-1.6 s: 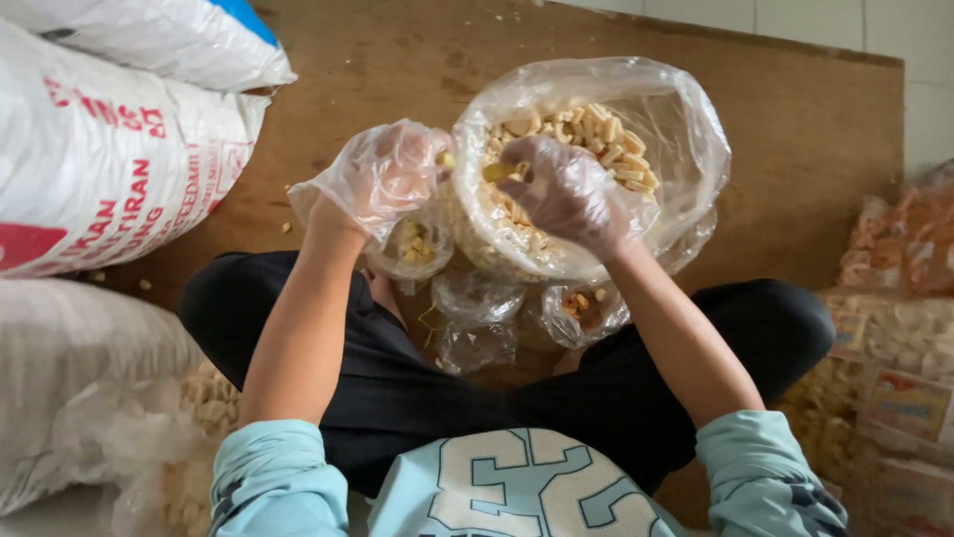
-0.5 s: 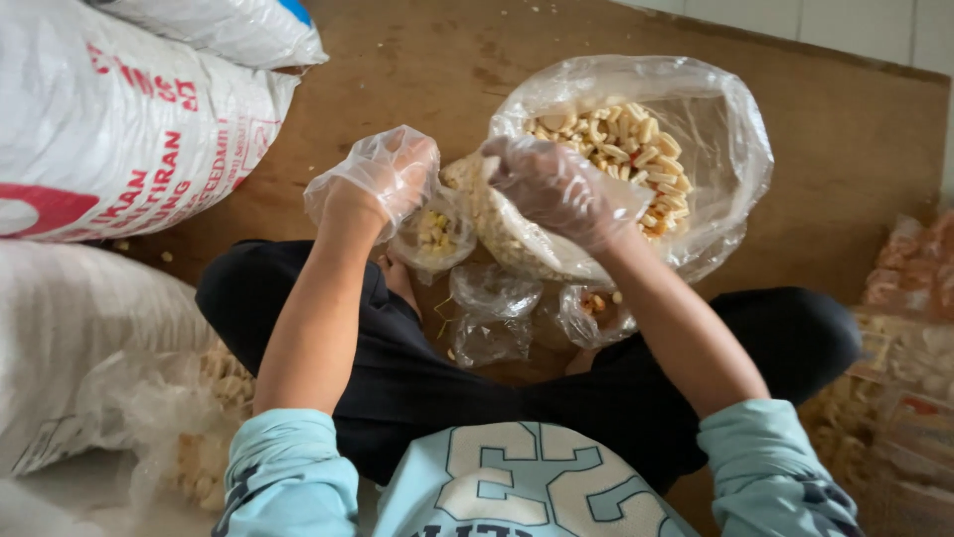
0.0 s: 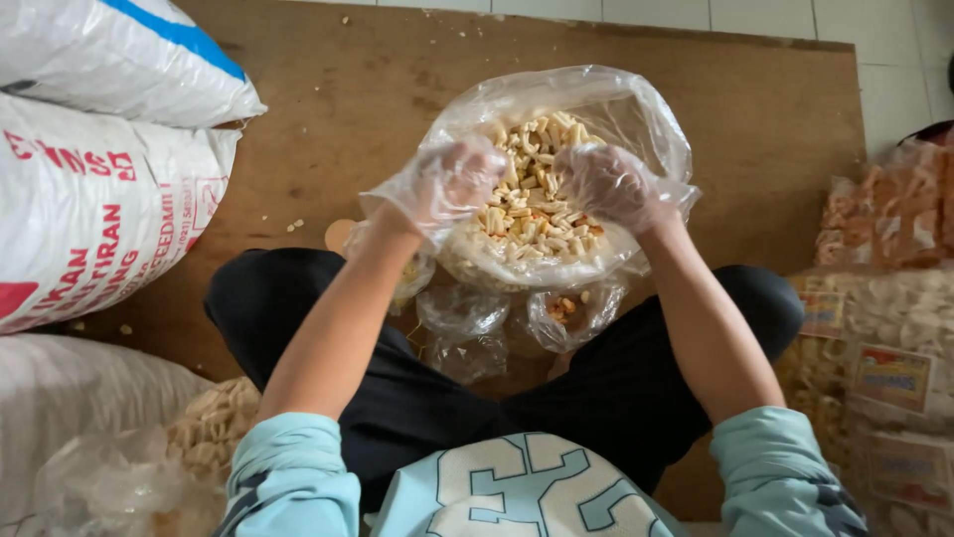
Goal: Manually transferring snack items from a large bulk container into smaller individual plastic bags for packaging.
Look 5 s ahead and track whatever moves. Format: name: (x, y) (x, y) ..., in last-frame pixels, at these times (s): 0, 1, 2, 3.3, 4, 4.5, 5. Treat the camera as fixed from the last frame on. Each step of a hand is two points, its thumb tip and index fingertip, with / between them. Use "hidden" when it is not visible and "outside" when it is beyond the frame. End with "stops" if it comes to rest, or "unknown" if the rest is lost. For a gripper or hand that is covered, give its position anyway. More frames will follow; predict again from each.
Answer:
left hand: (485, 165)/(496, 161) (503, 189)/(497, 192) (497, 173)/(492, 171) (366, 221)/(370, 211) (356, 219)/(362, 215) (364, 199)/(362, 205) (481, 170)/(492, 165)
right hand: (572, 156)/(589, 158) (530, 210)/(542, 220) (537, 183)/(535, 177) (407, 199)/(385, 200) (373, 224)/(382, 214) (413, 190)/(374, 190) (570, 168)/(558, 169)

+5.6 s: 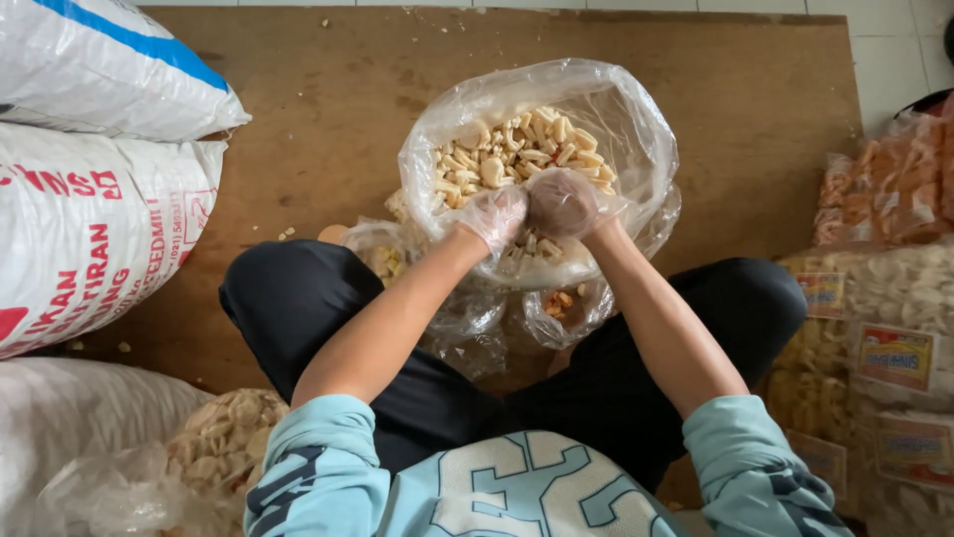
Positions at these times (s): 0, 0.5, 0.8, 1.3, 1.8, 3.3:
left hand: (521, 208)/(520, 220) (497, 220)/(491, 222) (496, 192)/(494, 182) (507, 188)/(483, 174) (427, 201)/(414, 196) (322, 240)/(328, 236)
right hand: (527, 208)/(542, 215) (531, 224)/(543, 220) (526, 205)/(531, 198) (553, 147)/(559, 161) (470, 185)/(473, 179) (349, 248)/(357, 228)

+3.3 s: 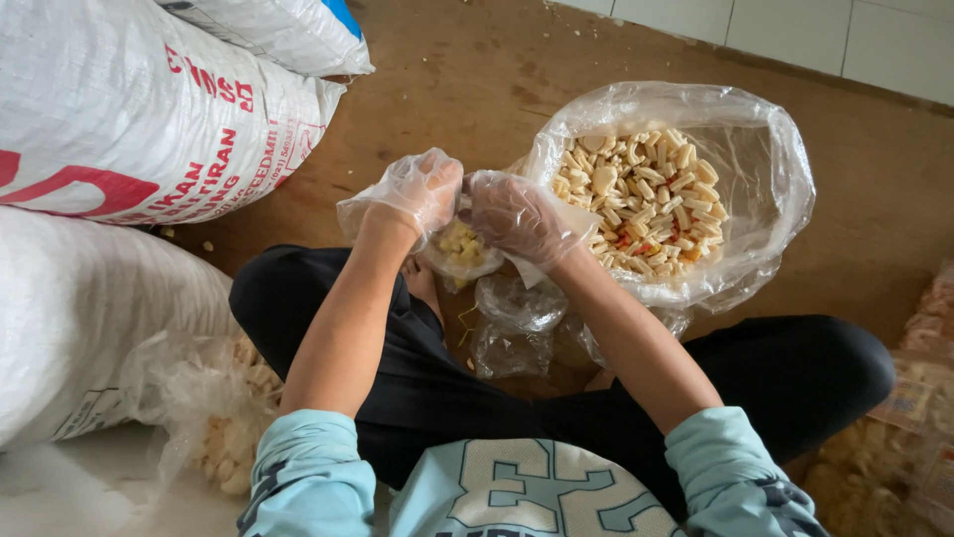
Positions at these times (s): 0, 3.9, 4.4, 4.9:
left hand: (440, 195)/(444, 193) (594, 184)/(594, 198) (614, 205)/(614, 216) (802, 236)/(794, 234)
right hand: (462, 210)/(474, 194) (633, 211)/(639, 207) (667, 226)/(676, 224) (821, 237)/(819, 235)

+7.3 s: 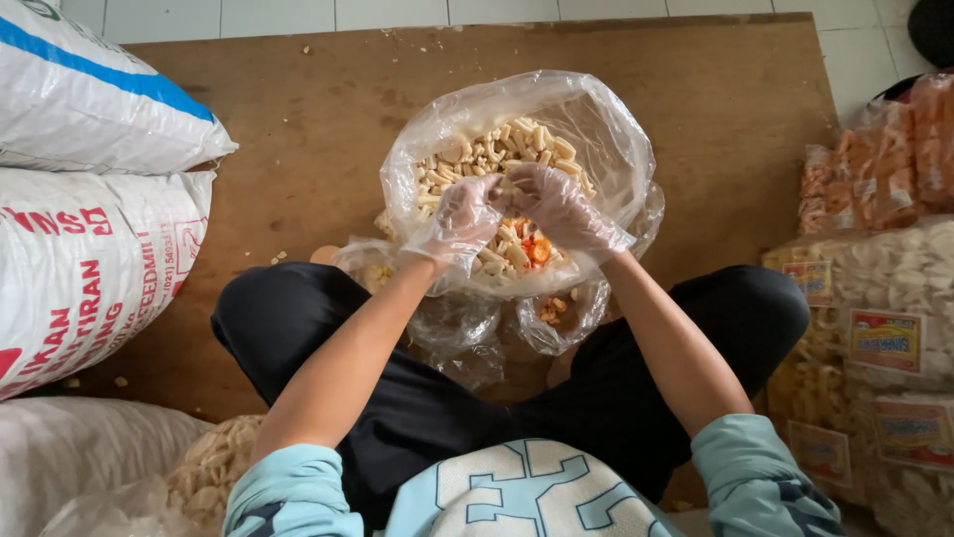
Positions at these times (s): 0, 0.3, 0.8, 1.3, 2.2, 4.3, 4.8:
cream snack piece: (504, 185) (509, 183) (508, 175) (518, 178) (706, 151) hidden hidden
left hand: (501, 197)/(507, 187) (508, 195)/(508, 175) (510, 174)/(507, 181) (529, 192)/(521, 179) (654, 124)/(687, 131) (481, 207)/(475, 217) (489, 180)/(481, 181)
right hand: (507, 193)/(501, 178) (520, 192)/(508, 177) (512, 181)/(508, 161) (502, 190)/(508, 170) (735, 151)/(724, 153) (501, 215)/(509, 210) (481, 187)/(481, 184)

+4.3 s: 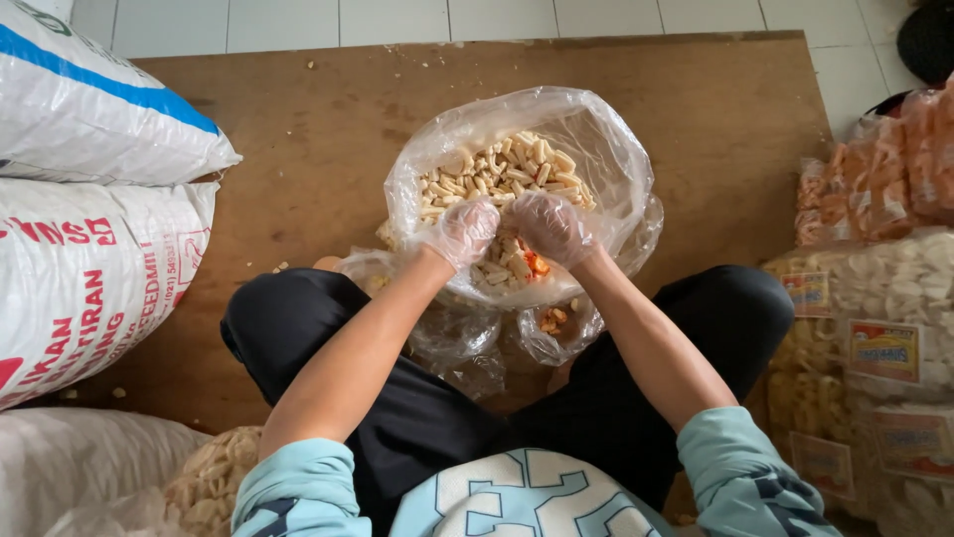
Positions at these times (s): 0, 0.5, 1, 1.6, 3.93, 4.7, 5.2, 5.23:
cream snack piece: hidden (493, 192) (504, 179) (512, 175) hidden hidden hidden hidden
left hand: (488, 217)/(482, 226) (497, 191)/(489, 191) (508, 185)/(501, 159) (516, 190)/(512, 173) (521, 192)/(520, 184) (481, 203)/(476, 218) (476, 231)/(474, 225) (477, 227)/(474, 224)
right hand: (509, 225)/(517, 220) (489, 198)/(489, 194) (507, 185)/(511, 176) (498, 188)/(504, 173) (614, 167)/(604, 160) (525, 234)/(514, 225) (531, 192)/(530, 190) (527, 197)/(526, 193)

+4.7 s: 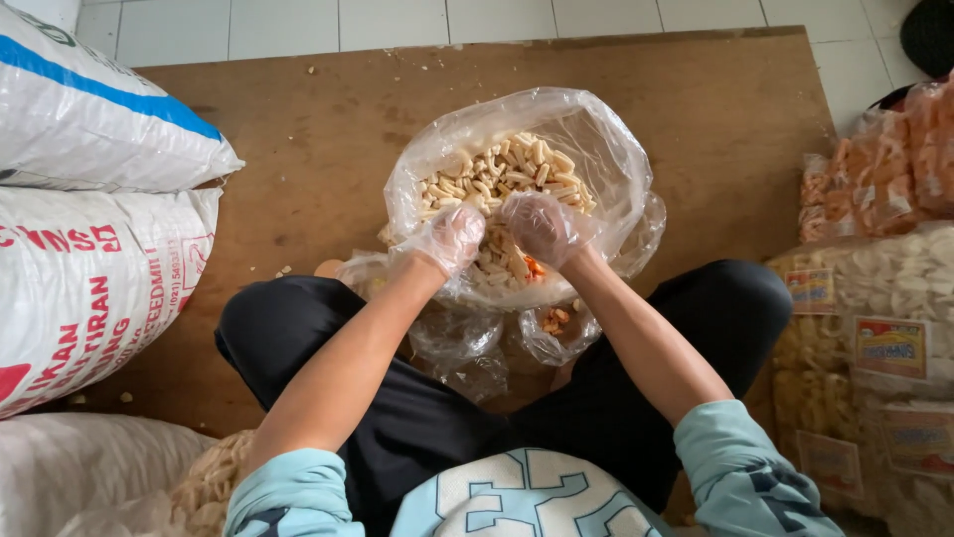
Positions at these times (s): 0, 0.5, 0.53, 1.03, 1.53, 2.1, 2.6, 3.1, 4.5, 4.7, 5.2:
cream snack piece: hidden hidden hidden (497, 195) (503, 187) (508, 186) (595, 170) hidden hidden hidden hidden
left hand: (477, 210)/(473, 225) (474, 237)/(472, 231) (474, 233)/(471, 229) (485, 196)/(495, 192) (502, 194)/(507, 189) (509, 196)/(508, 186) (610, 183)/(608, 169) (710, 154)/(703, 161) (466, 210)/(467, 211) (464, 197)/(470, 179) (476, 217)/(469, 215)
right hand: (523, 239)/(512, 230) (528, 197)/(527, 195) (524, 201)/(523, 198) (511, 209)/(508, 200) (500, 198)/(503, 189) (498, 199)/(505, 186) (576, 180)/(578, 163) (699, 159)/(703, 151) (536, 179)/(545, 175) (525, 203)/(525, 210) (506, 210)/(502, 211)

